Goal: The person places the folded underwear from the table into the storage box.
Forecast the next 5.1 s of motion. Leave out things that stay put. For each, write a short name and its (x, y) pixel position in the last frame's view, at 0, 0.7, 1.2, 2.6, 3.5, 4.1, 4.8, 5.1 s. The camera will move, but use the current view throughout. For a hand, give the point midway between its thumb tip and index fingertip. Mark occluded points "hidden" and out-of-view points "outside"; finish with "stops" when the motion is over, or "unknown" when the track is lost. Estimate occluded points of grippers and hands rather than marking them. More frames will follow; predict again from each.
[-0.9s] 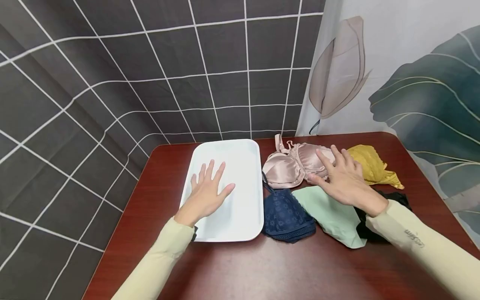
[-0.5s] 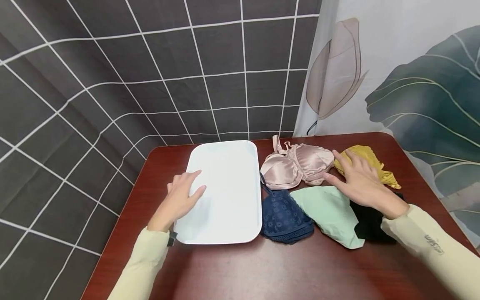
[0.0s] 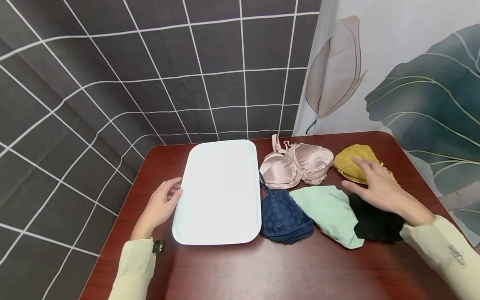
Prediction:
black bra: (375, 219) (375, 219) (372, 214) (274, 176) (213, 216) (219, 216) stops
right hand: (354, 170) (381, 202) (382, 206) (297, 174) (232, 215) (258, 196) (323, 187) (337, 197)

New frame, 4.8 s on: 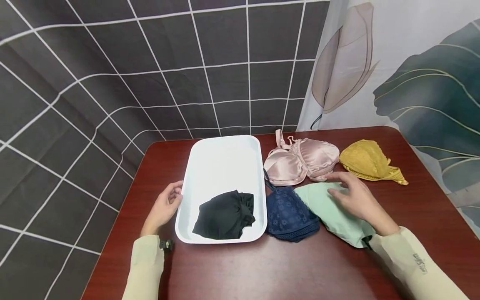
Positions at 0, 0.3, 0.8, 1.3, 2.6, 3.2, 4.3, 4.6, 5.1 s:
mint green bra: (334, 212) (334, 212) (335, 211) (342, 195) (224, 186) (222, 217) stops
right hand: (330, 185) (345, 195) (338, 199) (352, 188) (240, 183) (230, 214) (290, 193) (292, 202) (289, 205)

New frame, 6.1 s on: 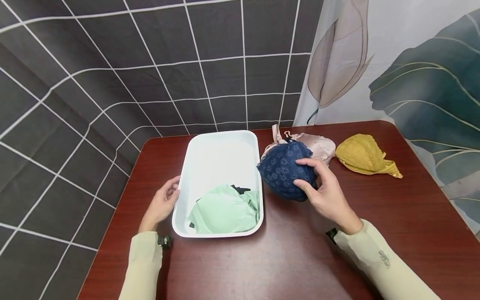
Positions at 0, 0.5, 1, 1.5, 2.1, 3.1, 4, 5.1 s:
navy lace bra: (287, 171) (259, 169) (227, 185) (220, 205) (222, 209) (226, 209) stops
right hand: (299, 174) (273, 173) (240, 188) (223, 201) (230, 202) (276, 173) (342, 147) (372, 144)

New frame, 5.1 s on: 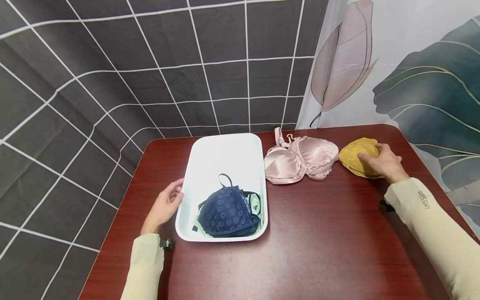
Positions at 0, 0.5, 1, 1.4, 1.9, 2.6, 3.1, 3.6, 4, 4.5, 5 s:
mustard yellow bra: (361, 157) (362, 160) (364, 148) (357, 135) (328, 128) (278, 136) (246, 135) (227, 160) (224, 167) (225, 171) (225, 171)
right hand: (375, 148) (376, 148) (378, 139) (370, 128) (341, 123) (290, 137) (257, 137) (232, 159) (233, 163) (241, 159) (259, 148)

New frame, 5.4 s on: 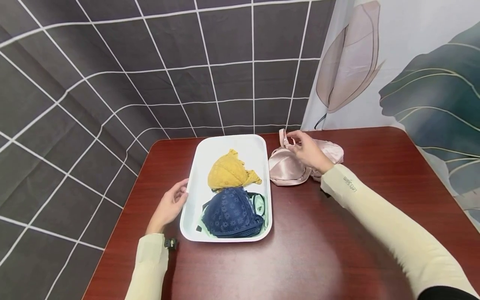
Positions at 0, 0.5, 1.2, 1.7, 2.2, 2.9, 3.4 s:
pink satin bra with lace trim: (328, 155) (328, 155) (320, 159) (322, 155) (328, 145) (308, 126) hidden
right hand: (292, 141) (317, 143) (328, 148) (336, 144) (338, 137) (325, 124) (299, 119)

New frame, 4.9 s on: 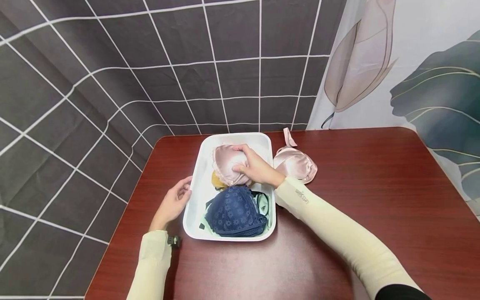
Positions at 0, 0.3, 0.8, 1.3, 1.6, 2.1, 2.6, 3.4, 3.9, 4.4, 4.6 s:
right hand: (236, 157) (244, 160) (251, 155) (247, 164) (242, 173) (267, 148) (301, 149) (294, 158) stops

